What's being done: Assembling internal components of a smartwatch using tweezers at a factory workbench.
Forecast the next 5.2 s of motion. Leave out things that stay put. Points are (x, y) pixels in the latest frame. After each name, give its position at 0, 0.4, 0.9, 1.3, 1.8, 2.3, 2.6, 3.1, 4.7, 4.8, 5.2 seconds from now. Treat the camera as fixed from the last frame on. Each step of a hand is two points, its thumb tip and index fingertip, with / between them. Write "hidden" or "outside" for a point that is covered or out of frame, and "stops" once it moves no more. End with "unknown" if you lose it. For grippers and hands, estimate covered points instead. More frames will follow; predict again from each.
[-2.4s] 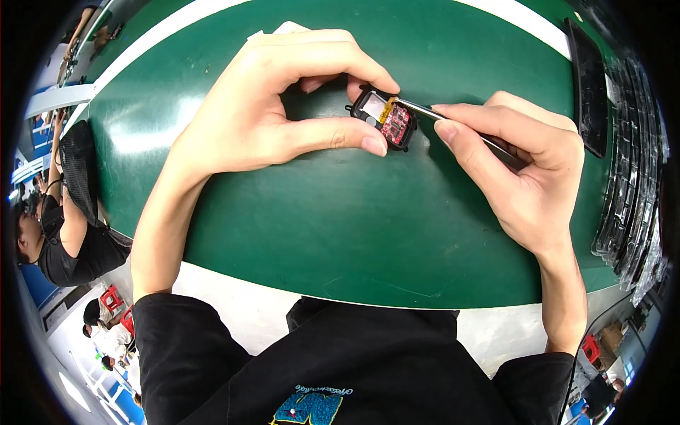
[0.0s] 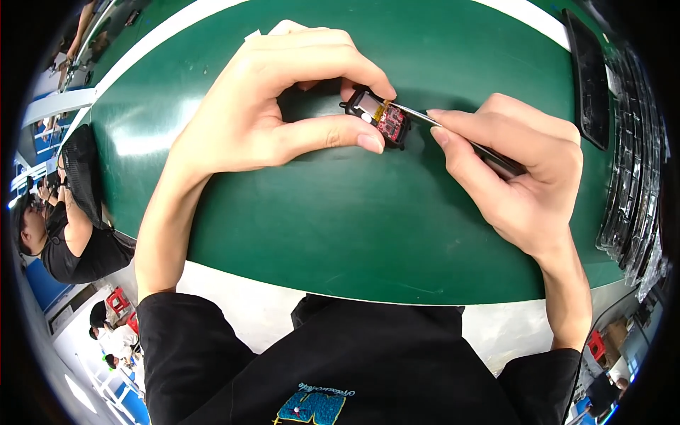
metal tweezers: (452, 131) (471, 85) (452, 112) (516, 152) hidden hidden (575, 287) (203, 370) (473, 118) stops
open black smartwatch case: (377, 117) (382, 114) (399, 101) (483, 137) hidden hidden hidden hidden hidden hidden hidden
open black smartwatch case: hidden hidden hidden outside outside outside (456, 41) (421, 48) (405, 103) stops
left hand: (359, 159)/(379, 93) (365, 146)/(390, 91) (365, 120)/(401, 54) (372, 74)/(387, 16) outside outside (429, 61)/(459, 22) (438, 78)/(430, 36) (386, 143)/(411, 80) (384, 143)/(410, 79) (381, 138)/(411, 71)
right hand: (449, 136)/(435, 116) (469, 107)/(458, 78) (398, 142)/(414, 80) (481, 175)/(503, 118) unknown

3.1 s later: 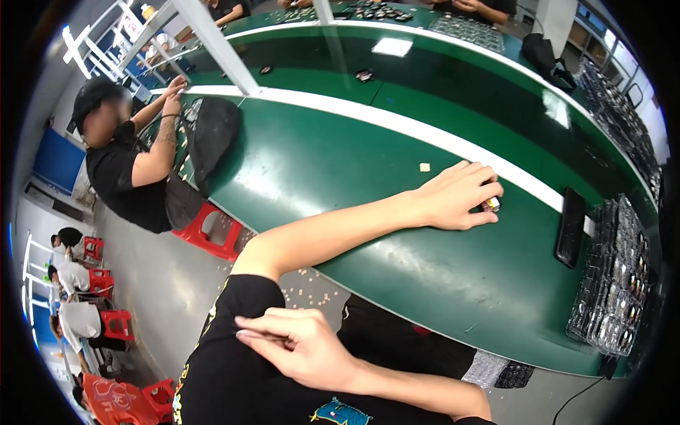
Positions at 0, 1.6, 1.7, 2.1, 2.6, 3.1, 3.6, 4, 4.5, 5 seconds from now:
metal tweezers: (271, 337) (503, 242) (503, 242) (502, 240) (502, 241) (501, 242) (499, 245) (500, 245) (511, 223) (496, 229)
open black smartwatch case: (491, 204) (481, 225) (481, 226) (481, 224) (482, 223) (478, 224) (477, 227) (479, 225) (477, 228) (483, 231)
left hand: (492, 221)/(496, 199) (462, 244)/(482, 218) (461, 244)/(482, 217) (460, 241)/(484, 213) (462, 239)/(481, 214) (454, 241)/(475, 216) (457, 243)/(477, 221) (458, 243)/(477, 222) (459, 241)/(482, 216) (457, 231)/(485, 208)
right hand: (246, 338)/(237, 315) (499, 242)/(499, 236) (499, 242)/(499, 235) (500, 239)/(498, 231) (498, 241)/(500, 227) (497, 243)/(496, 232) (494, 244)/(493, 234) (495, 244)/(493, 235) (500, 237)/(504, 222) (476, 240)/(489, 221)

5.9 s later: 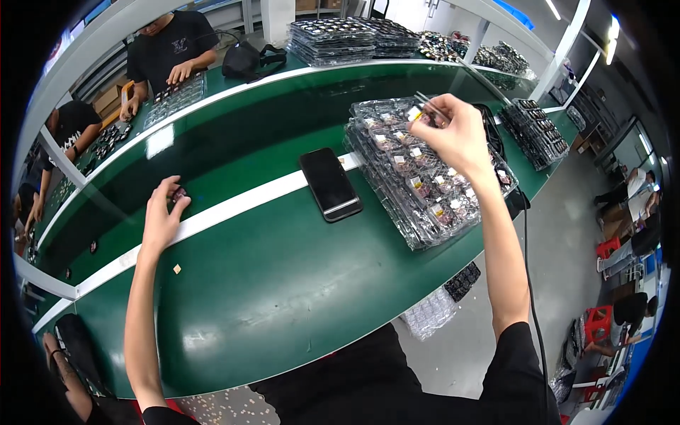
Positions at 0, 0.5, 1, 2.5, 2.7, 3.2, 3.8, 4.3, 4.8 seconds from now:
metal tweezers: (433, 108) (415, 81) (274, 239) (274, 269) (273, 269) (270, 268) (270, 274) (273, 275) (262, 263)
open black smartwatch case: (178, 195) (236, 270) (247, 272) (246, 277) (247, 277) (244, 282) (244, 286) (245, 287) (243, 275)
left hand: (184, 203)/(177, 180) (244, 292)/(238, 245) (248, 289)/(238, 252) (246, 296)/(242, 267) (245, 296)/(240, 266) (238, 304)/(239, 270) (240, 304)/(242, 275) (243, 306)/(242, 276) (244, 294)/(239, 255)
right hand: (411, 127)/(426, 116) (399, 90)/(409, 93) (270, 248)/(262, 239) (272, 271)/(262, 264) (271, 271)/(262, 264) (268, 272)/(260, 266) (269, 277)/(261, 271) (270, 278)/(262, 271) (258, 283)/(250, 263)

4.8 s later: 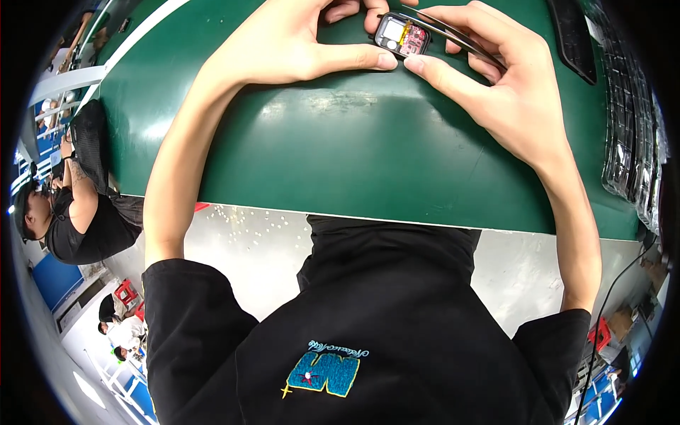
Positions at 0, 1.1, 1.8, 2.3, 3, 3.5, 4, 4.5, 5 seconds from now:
metal tweezers: (455, 35) hidden hidden hidden hidden (633, 97) (646, 123) (596, 107) (459, 12)
open black smartwatch case: hidden outside outside outside outside outside outside (390, 22) (391, 30)
left hand: (384, 64)/(410, 5) outside outside outside outside outside outside (395, 63)/outside (381, 66)/(401, 6)

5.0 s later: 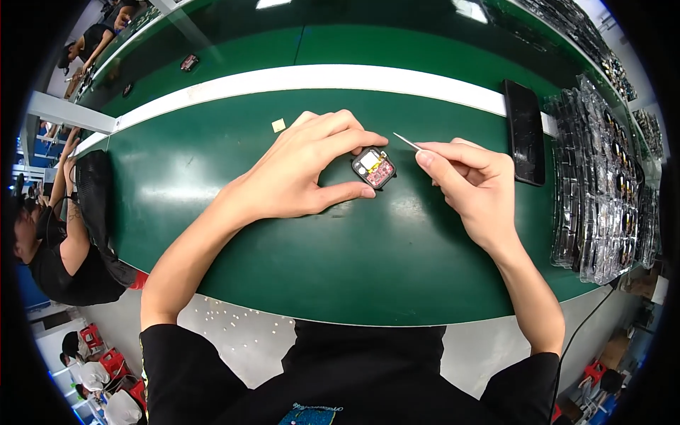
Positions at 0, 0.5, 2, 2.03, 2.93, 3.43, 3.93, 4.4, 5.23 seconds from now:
metal tweezers: (427, 154) (425, 184) (416, 183) (416, 184) (414, 185) (413, 185) (413, 190) (413, 179) (621, 175)
open black smartwatch case: (373, 168) (373, 175) (363, 179) (363, 180) (362, 182) (362, 181) (362, 180) (366, 180) (605, 170)
left hand: (363, 199)/(382, 147) (358, 201)/(377, 155) (346, 208)/(366, 158) (346, 208)/(366, 158) (350, 205)/(369, 165) (349, 205)/(368, 165) (349, 206)/(367, 165) (357, 207)/(376, 161) (309, 128)/(319, 94)
right hand: (423, 161)/(414, 147) (419, 183)/(416, 177) (406, 185)/(402, 172) (406, 186)/(402, 173) (403, 188)/(398, 175) (404, 190)/(400, 177) (407, 193)/(402, 178) (401, 189)/(404, 166) (601, 196)/(618, 175)

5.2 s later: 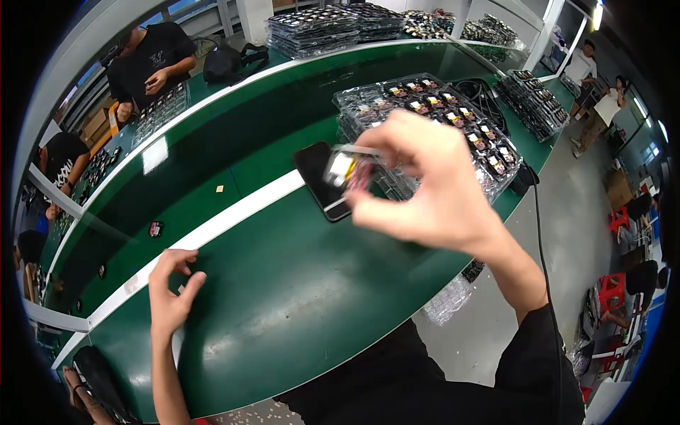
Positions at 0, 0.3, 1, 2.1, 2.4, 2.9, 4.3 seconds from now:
metal tweezers: (372, 153) (489, 132) (329, 271) (282, 274) stops
open black smartwatch case: (348, 171) (482, 143) hidden hidden hidden hidden hidden
open black smartwatch case: (155, 228) (162, 223) (248, 281) (259, 291) (257, 289) (257, 287) (256, 295)
left hand: (201, 279)/(194, 256) (163, 226)/(148, 211) (254, 303)/(245, 251) (260, 313)/(250, 277) (260, 313)/(248, 276) (258, 309)/(246, 278) (256, 314)/(251, 286)
right hand: (361, 191)/(370, 156) (473, 151)/(483, 138) (327, 280)/(321, 272) (280, 278)/(271, 273) (281, 277)/(271, 271) (279, 277)/(265, 270) (280, 284)/(270, 279)

